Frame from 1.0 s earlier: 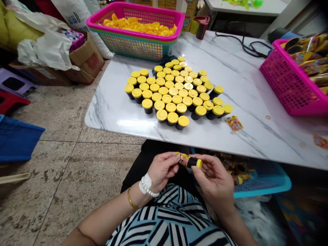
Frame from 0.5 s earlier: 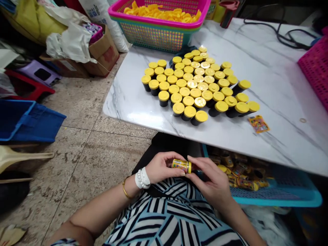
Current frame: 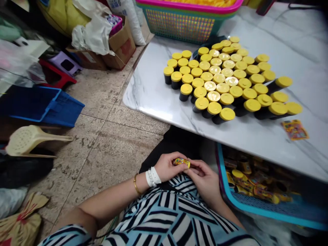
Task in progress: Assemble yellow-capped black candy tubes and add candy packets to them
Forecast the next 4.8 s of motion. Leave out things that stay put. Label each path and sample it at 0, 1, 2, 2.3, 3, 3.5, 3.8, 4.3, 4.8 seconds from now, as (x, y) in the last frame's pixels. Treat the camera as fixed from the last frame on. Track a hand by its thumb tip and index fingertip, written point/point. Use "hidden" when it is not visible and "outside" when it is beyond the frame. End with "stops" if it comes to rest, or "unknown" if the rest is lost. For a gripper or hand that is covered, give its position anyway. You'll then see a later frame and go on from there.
yellow-capped black tube: (184, 163) (183, 167) (197, 169) (196, 171) hidden hidden hidden hidden hidden
yellow printed wrapper sleeve: (180, 162) (181, 165) (195, 167) (194, 168) hidden hidden hidden hidden hidden
yellow printed wrapper sleeve: (295, 130) (295, 130) (295, 130) (295, 130) (295, 130) (225, 154) (201, 162) (199, 159) (191, 156)
left hand: (190, 166)/(188, 162) (187, 168)/(185, 164) (198, 159)/(194, 168) (199, 159)/(195, 168) (213, 166)/(210, 171) (226, 160)/(219, 154) (206, 162)/(202, 152) (191, 156)/(191, 160) (191, 157)/(189, 159)
right hand: (187, 169)/(188, 162) (187, 168)/(185, 168) (200, 168)/(199, 167) (198, 172)/(199, 170) (312, 135)/(318, 130) (232, 161)/(234, 159) (206, 160)/(204, 160) (205, 158)/(201, 165) (196, 163)/(194, 164)

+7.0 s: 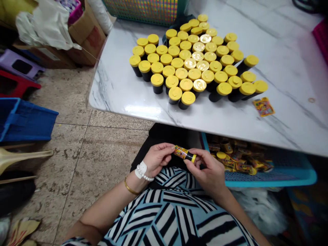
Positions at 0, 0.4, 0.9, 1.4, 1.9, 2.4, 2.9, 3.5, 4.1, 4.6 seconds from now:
yellow-capped black tube: (188, 156) (181, 158) (179, 157) (181, 157) (181, 158) (190, 163) hidden hidden hidden hidden
yellow printed wrapper sleeve: (180, 152) (175, 155) (175, 155) (178, 155) (180, 157) (188, 161) hidden hidden hidden hidden
yellow printed wrapper sleeve: (263, 107) (263, 107) (263, 107) (263, 107) (263, 107) (263, 107) (263, 107) (263, 105) (193, 151) (187, 151)
left hand: (177, 147)/(176, 149) (183, 159)/(183, 153) (183, 155)/(182, 153) (181, 156)/(180, 154) (181, 153)/(179, 158) (188, 150)/(189, 161) (194, 151)/(192, 157) (202, 149)/(198, 152) (189, 150)/(186, 153) (186, 152)/(185, 150)
right hand: (187, 160)/(190, 153) (185, 162)/(183, 150) (182, 162)/(183, 155) (182, 162)/(184, 155) (186, 158)/(182, 153) (193, 163)/(194, 161) (282, 106)/(290, 90) (262, 107)/(262, 108) (195, 153)/(195, 159) (189, 155)/(187, 162)

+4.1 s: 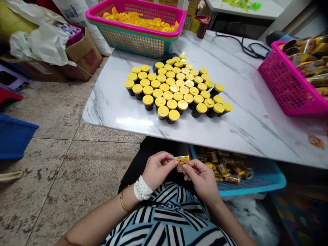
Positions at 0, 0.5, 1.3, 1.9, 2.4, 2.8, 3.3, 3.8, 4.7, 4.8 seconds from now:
yellow-capped black tube: (173, 117) (173, 117) (181, 140) (182, 159) (186, 157) (185, 155) (185, 154) (181, 165) (186, 159) (190, 158)
yellow printed wrapper sleeve: (182, 163) (176, 162) (166, 150) (171, 152) (170, 152) (171, 153) (173, 153) (177, 155) (178, 166) (177, 162)
left hand: (178, 162)/(176, 165) (175, 163)/(174, 162) (165, 148)/(165, 149) (171, 148)/(170, 150) (169, 149)/(170, 151) (171, 150)/(170, 153) (171, 150)/(171, 153) (173, 164)/(174, 156) (175, 158)/(174, 159) (174, 156)/(172, 158)
right hand: (184, 164)/(184, 170) (178, 167)/(177, 174) (178, 143)/(185, 130) (181, 162)/(184, 154) (184, 156)/(186, 154) (184, 154)/(186, 153) (181, 155)/(185, 153) (180, 172)/(184, 163) (185, 161)/(188, 155) (189, 161)/(192, 154)

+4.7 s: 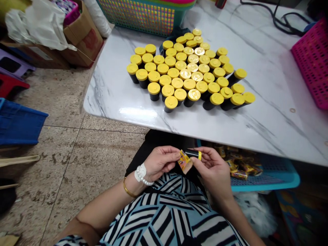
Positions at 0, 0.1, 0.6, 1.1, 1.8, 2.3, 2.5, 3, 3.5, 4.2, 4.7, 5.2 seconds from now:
yellow-capped black tube: (193, 154) (198, 154) (196, 157) (192, 158) (180, 161) (184, 158) (194, 159) (212, 165) (252, 164) (246, 162) hidden hidden
yellow printed wrapper sleeve: (185, 162) (183, 157) (181, 153) (182, 155) (177, 161) (181, 157) (191, 157) (210, 163) (250, 159) (245, 158) hidden hidden
left hand: (182, 153)/(181, 154) (181, 151)/(178, 153) (179, 150)/(175, 151) (180, 151)/(176, 153) (187, 166)/(185, 159) (189, 160)/(186, 156) (199, 160)/(194, 159) (217, 154)/(209, 162) (260, 159)/(247, 165) (247, 155)/(236, 166) (248, 150)/(235, 168) (259, 156)/(239, 156)
right hand: (192, 157)/(196, 151) (197, 157)/(200, 150) (194, 158)/(197, 153) (190, 160)/(195, 154) (185, 169)/(184, 156) (185, 165)/(189, 157) (195, 166)/(195, 158) (214, 168)/(215, 162) (253, 168)/(256, 165) (250, 167)/(253, 166) (303, 166)/(312, 159) outside

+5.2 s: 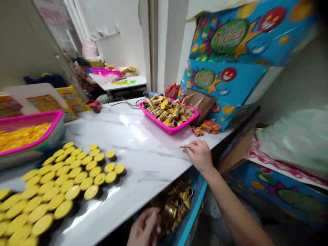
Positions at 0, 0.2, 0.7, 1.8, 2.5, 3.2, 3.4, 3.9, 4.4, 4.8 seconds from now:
yellow-capped black tube: (120, 171) (120, 171) (120, 171) (120, 171) (120, 171) (129, 165) (138, 172) (126, 237) (124, 242) (125, 245)
yellow printed wrapper sleeve: (184, 146) (160, 202) (140, 238) outside outside outside outside (114, 245) outside outside
left hand: (156, 208)/(159, 209) (158, 212)/(160, 210) (134, 238)/outside outside outside outside outside outside/(112, 244) outside outside
right hand: (185, 148)/(184, 149) (165, 203)/(156, 201) (139, 245)/(136, 240) outside outside (128, 168)/(125, 160) (137, 178)/(136, 169) (121, 245)/(125, 226) (119, 245)/(125, 234) outside/(128, 235)

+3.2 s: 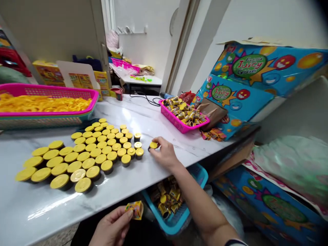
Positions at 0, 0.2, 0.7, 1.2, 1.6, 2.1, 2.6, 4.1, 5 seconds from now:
yellow-capped black tube: (153, 147) (160, 154) (150, 198) (148, 201) (148, 204) (147, 214) (137, 233) (141, 240) (166, 208)
yellow printed wrapper sleeve: (135, 210) (133, 208) (133, 206) (132, 210) (131, 211) (134, 216) (126, 235) (133, 239) (165, 202)
left hand: (134, 209)/(134, 217) (135, 207)/(136, 213) (134, 205)/(137, 202) (135, 206)/(136, 208) (135, 207)/(137, 210) (130, 217)/(131, 206) (136, 225)/(140, 221) (133, 225)/(137, 238) unknown
right hand: (152, 149)/(150, 142) (160, 157)/(159, 151) (149, 201)/(149, 190) (148, 200)/(148, 197) (148, 204)/(150, 198) (144, 224)/(148, 207) (144, 235)/(137, 222) (144, 243)/(142, 233) (166, 209)/(165, 207)

